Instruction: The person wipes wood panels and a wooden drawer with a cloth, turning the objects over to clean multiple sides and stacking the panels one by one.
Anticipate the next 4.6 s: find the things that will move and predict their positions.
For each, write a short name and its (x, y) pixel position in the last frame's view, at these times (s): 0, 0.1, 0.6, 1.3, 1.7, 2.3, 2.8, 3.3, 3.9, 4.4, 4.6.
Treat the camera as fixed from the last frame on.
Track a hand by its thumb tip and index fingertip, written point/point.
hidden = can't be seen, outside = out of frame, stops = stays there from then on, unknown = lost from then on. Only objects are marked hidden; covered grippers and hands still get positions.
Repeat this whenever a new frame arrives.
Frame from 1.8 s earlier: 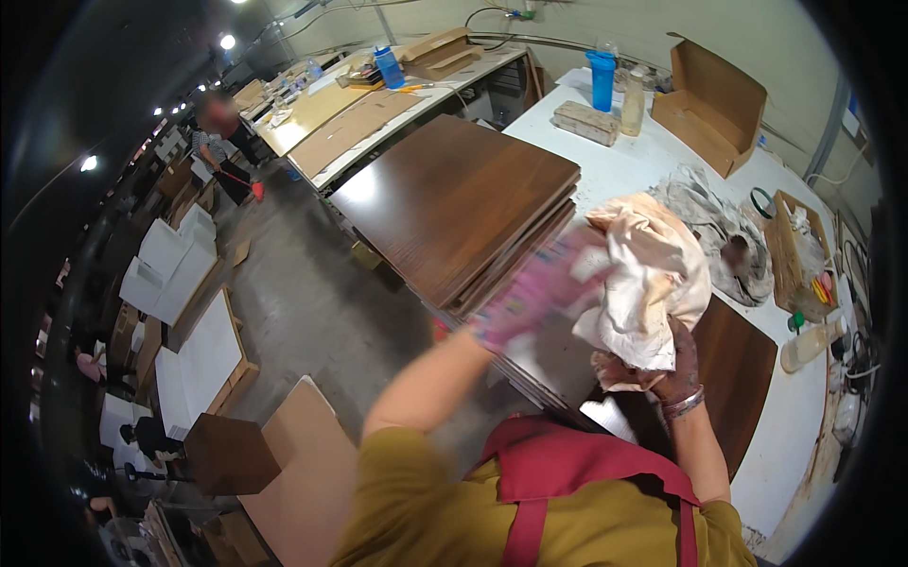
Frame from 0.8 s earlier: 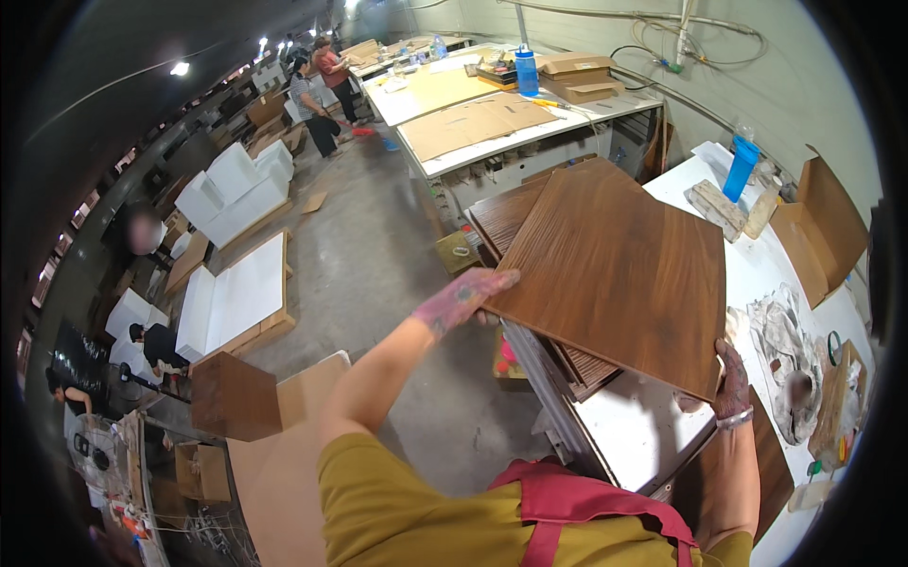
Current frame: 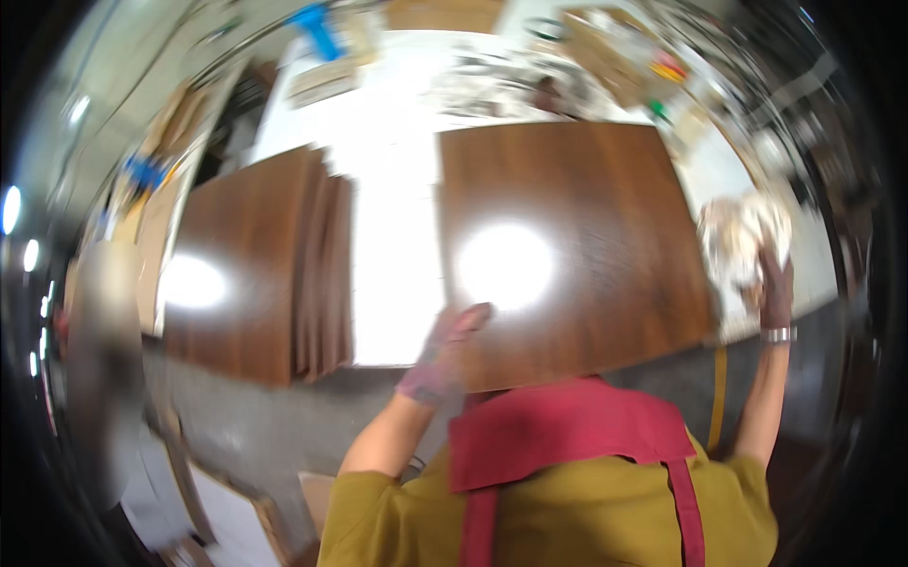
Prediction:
stained white wiping cloth: (741, 244) (778, 237) (662, 169) (538, 228) (516, 175) (648, 184) (545, 246) (501, 303) (567, 300) (544, 296) (639, 261)
dark brown wood panel: (575, 252) (577, 261) (566, 270) (577, 267) (585, 267) (562, 274) (587, 268) (586, 262) (578, 261) (587, 255) (571, 262)
left hand: (483, 312)/(491, 304) (495, 316)/(499, 289) (485, 305)/(480, 291) (477, 318)/(484, 305) (481, 313)/(475, 302) (480, 296)/(489, 292) (489, 305)/(499, 287) (494, 307)/(493, 285) (495, 290)/(496, 299) (491, 270)/(497, 263) (488, 263)/(486, 262)
right hand: (767, 251)/(767, 234) (769, 246)/(783, 227) (640, 178)/(643, 171) (523, 277)/(529, 274) (480, 214)/(482, 213) (596, 191)/(609, 194) (513, 304)/(525, 297) (501, 380)/(494, 372) (554, 378)/(546, 361) (492, 345)/(497, 330) (617, 307)/(625, 297)

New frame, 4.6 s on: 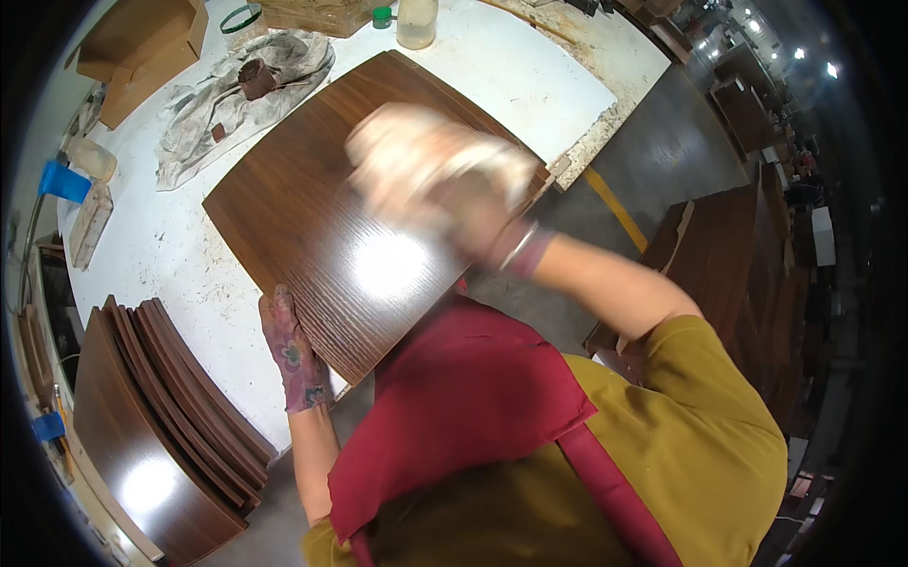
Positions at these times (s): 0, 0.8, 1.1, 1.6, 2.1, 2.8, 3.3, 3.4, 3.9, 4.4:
stained white wiping cloth: (426, 163) (511, 81) (452, 95) outside (527, 108) (367, 169) (333, 100) (422, 51) (428, 78) (461, 158)
dark brown wood panel: (372, 213) (381, 182) (349, 181) (537, 101) (395, 182) (383, 187) (360, 193) (369, 192) (374, 196) (377, 211)
left hand: (286, 289)/(289, 286) (271, 288)/(284, 284) (213, 302)/(203, 282) (553, 36)/outside (477, 260)/(474, 215) (267, 246)/(236, 240) (264, 250)/(237, 240) (269, 237)/(243, 233) (268, 234)/(242, 221) (269, 229)/(240, 221)
right hand: (438, 222)/(439, 206) (491, 72)/(490, 59) (439, 134)/(434, 125) outside (505, 79)/(500, 62) (389, 218)/(369, 194) (312, 138)/(317, 133) (370, 63)/(371, 61) (385, 82)/(391, 79) (447, 232)/(432, 209)

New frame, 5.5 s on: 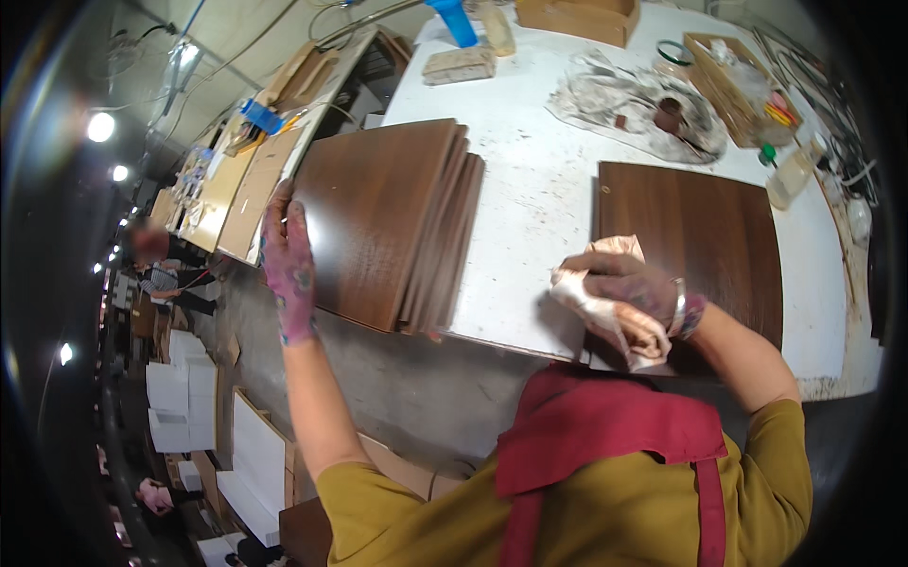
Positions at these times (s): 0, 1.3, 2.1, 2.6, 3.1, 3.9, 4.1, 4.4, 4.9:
stained white wiping cloth: (613, 301) (764, 367) (717, 225) (608, 231) (588, 197) (722, 220) (782, 224) (738, 298) (622, 297)
dark brown wood panel: (366, 220) (560, 221) (653, 287) (667, 284) (668, 284) (649, 284) (656, 282) (649, 278) (673, 277)
left hand: (292, 204)/(290, 186) (348, 320)/(366, 297) (579, 319)/(574, 301) (571, 314)/(573, 295) (567, 311)/(569, 303) (570, 307)/(572, 288) (570, 311)/(575, 294) (561, 297)/(571, 293) (557, 290)/(575, 290)
right hand: (592, 292)/(571, 277) (733, 348)/(717, 327) (687, 244)/(687, 237) (590, 285)/(582, 257) (577, 208)/(579, 203) (720, 215)/(728, 213) (768, 205)/(758, 202) (726, 321)/(729, 299) (591, 354)/(594, 349)

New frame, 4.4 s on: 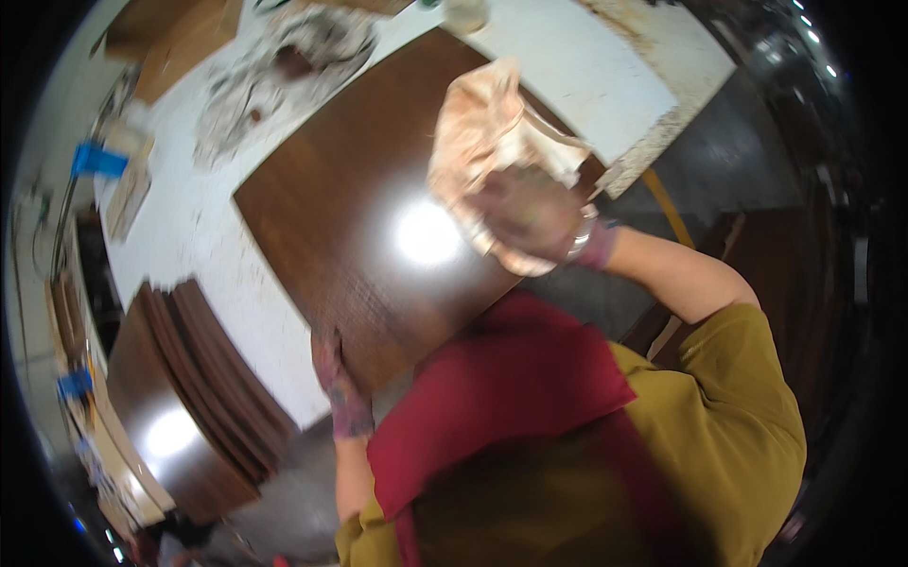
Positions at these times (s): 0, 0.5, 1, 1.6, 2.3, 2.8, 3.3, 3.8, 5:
stained white wiping cloth: (497, 156) (368, 284) (578, 53) (755, 114) (579, 55) (469, 135) (359, 135) (430, 81) (442, 58)
dark brown wood panel: (404, 206) (422, 192) (212, 270) (553, 110) (390, 198) (407, 199) (425, 197) (412, 197) (448, 203)
left hand: (326, 331)/(337, 309) (323, 321)/(338, 302) (65, 381)/(53, 288) (588, 269)/(612, 214) (305, 228)/(264, 217) (260, 175)/(239, 173) (280, 179)/(269, 163) (261, 182)/(269, 165) (342, 97)/(340, 101)
right hand: (502, 189)/(486, 166) (393, 357)/(392, 349) outside (704, 47)/(663, 44) (550, 17)/outside (453, 196)/(448, 175) (342, 164)/(341, 153) (400, 95)/(404, 92) (392, 73)/(394, 76)

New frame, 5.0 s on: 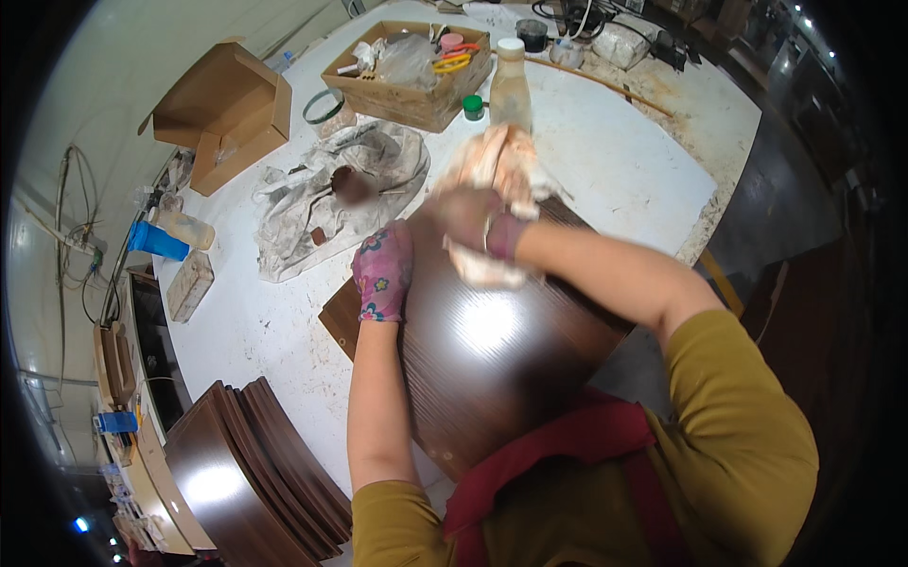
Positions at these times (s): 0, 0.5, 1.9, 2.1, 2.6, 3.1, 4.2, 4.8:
stained white wiping cloth: (490, 191) (492, 175) (571, 213) (508, 171) (515, 175) (726, 258) (703, 285) (555, 388)
dark brown wood panel: (504, 333) (496, 318) (516, 308) (521, 296) (520, 299) (518, 326) (495, 347) (491, 351)
left hand: (400, 235)/(399, 236) (404, 229)/(399, 232) (457, 185)/(436, 183) (459, 185)/(441, 186) (455, 185)/(437, 184) (454, 241)/(437, 206) (474, 361)/(470, 322) (480, 358)/(475, 320)
right hand: (445, 211)/(447, 211) (447, 176)/(446, 177) (566, 259)/(555, 227) (491, 171)/(484, 157) (504, 165)/(496, 158) (723, 235)/(717, 218) (716, 262)/(713, 245) (521, 428)/(520, 417)

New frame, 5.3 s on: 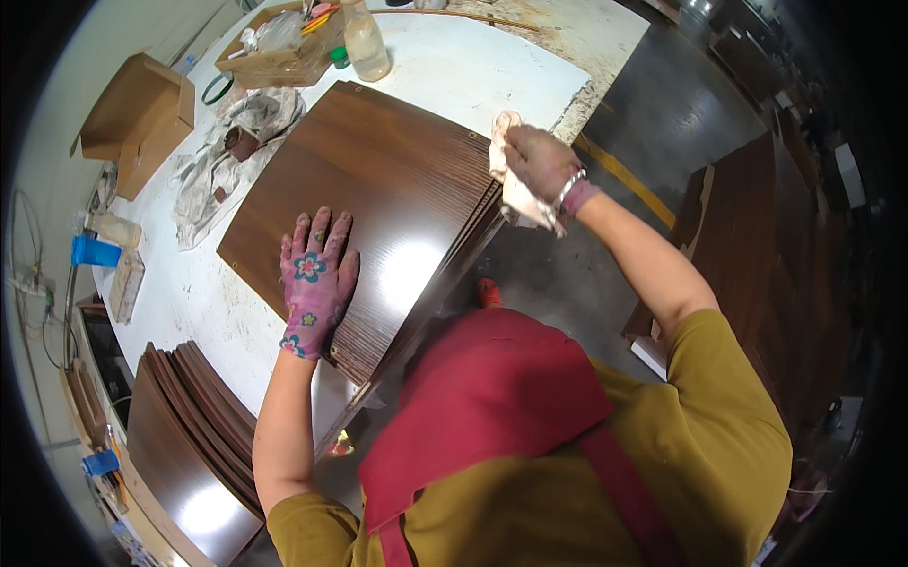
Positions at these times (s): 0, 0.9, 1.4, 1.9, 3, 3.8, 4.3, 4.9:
stained white wiping cloth: (518, 173) (474, 213) (197, 311) (249, 385) (270, 420) (279, 367) (506, 55) (315, 142)
dark brown wood panel: (366, 227) (330, 212) (330, 212) (330, 212) (330, 212) (330, 212) hidden hidden
dark brown wood panel: (187, 468) (187, 468) (187, 468) (187, 468) (209, 446) (236, 449) (338, 225) (360, 240)
left hand: (349, 252)/(342, 216) (424, 215)/(418, 173) (156, 360)/(130, 310) (201, 466)/(181, 441) (218, 551)/(228, 559) outside/(270, 556) (305, 381)/(305, 361) (347, 357)/(337, 323)
right hand: (503, 156)/(510, 153) (478, 176)/(464, 168) (340, 132)/(294, 91) (228, 346)/(225, 344) (244, 412)/(243, 402) (226, 363)/(228, 370) (491, 18)/(475, 12) (271, 163)/(275, 168)

